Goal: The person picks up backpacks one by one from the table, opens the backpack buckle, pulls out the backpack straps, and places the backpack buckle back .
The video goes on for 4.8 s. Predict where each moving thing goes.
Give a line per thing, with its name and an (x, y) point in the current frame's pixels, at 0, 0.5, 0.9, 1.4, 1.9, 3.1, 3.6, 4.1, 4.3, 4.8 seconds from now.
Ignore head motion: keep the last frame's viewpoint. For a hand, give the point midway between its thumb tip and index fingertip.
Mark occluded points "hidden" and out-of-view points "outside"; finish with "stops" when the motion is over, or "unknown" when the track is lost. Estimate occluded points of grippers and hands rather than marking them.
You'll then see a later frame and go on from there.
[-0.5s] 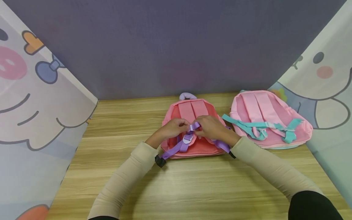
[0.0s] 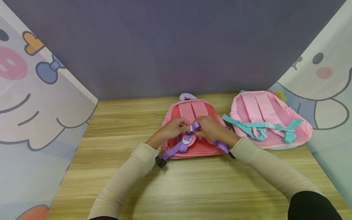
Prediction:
left hand: (190, 129) (191, 129) (187, 128) (184, 128) stops
right hand: (194, 131) (193, 132) (192, 131) (188, 127) stops

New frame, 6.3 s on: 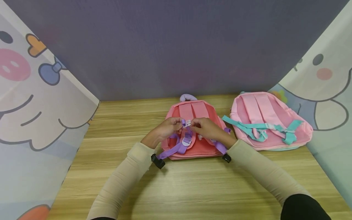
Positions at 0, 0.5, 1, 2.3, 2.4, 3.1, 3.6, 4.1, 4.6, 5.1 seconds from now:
left hand: (184, 126) (184, 126) (185, 126) (185, 126) (185, 126) (185, 125) (186, 127) (187, 130) (187, 135) (190, 137)
right hand: (190, 131) (191, 130) (189, 127) (191, 130) (191, 130) (191, 132) (191, 133) (193, 129) (197, 134) (202, 138)

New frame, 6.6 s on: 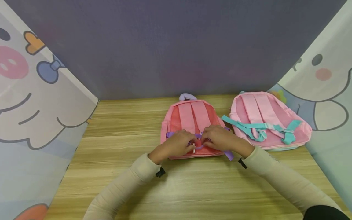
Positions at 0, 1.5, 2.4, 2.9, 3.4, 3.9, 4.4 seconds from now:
coral backpack with purple straps: (193, 130) (193, 129) (192, 130) (185, 131) (176, 130) (166, 130) (158, 131)
left hand: (197, 149) (167, 127) (164, 130) (157, 130) (146, 129) (136, 128) (128, 128)
right hand: (204, 146) (218, 124) (219, 124) (211, 125) (200, 126) (189, 126) (181, 127)

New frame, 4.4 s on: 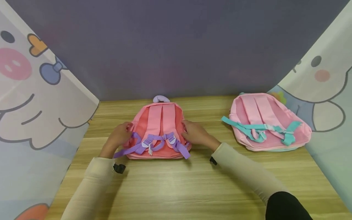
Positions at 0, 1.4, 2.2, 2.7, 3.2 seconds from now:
coral backpack with purple straps: (158, 131) (133, 131) (118, 132) (120, 132) (117, 132)
left hand: (129, 128) (102, 130) unknown
right hand: (181, 128) (154, 128) (137, 129) (153, 131) (186, 130)

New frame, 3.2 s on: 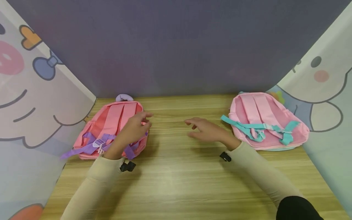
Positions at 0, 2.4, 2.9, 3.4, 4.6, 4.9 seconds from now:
light pink backpack with teal straps: (266, 122) (264, 122) (261, 123) (256, 125) (235, 126) (231, 126)
left hand: (150, 119) (244, 133) (241, 134) (232, 137) (208, 136) (203, 137)

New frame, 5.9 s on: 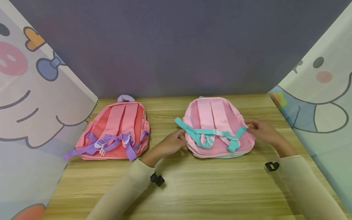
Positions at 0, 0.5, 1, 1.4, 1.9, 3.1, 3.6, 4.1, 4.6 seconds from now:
light pink backpack with teal straps: (217, 128) (209, 128) (202, 130) (198, 131) stops
left hand: (187, 137) (178, 139) (170, 141) (165, 142) (162, 142) (194, 138) (191, 139) (192, 139) (193, 137)
right hand: (248, 127) (239, 128) (232, 130) (228, 131) (227, 129) (201, 137) (200, 141) stops

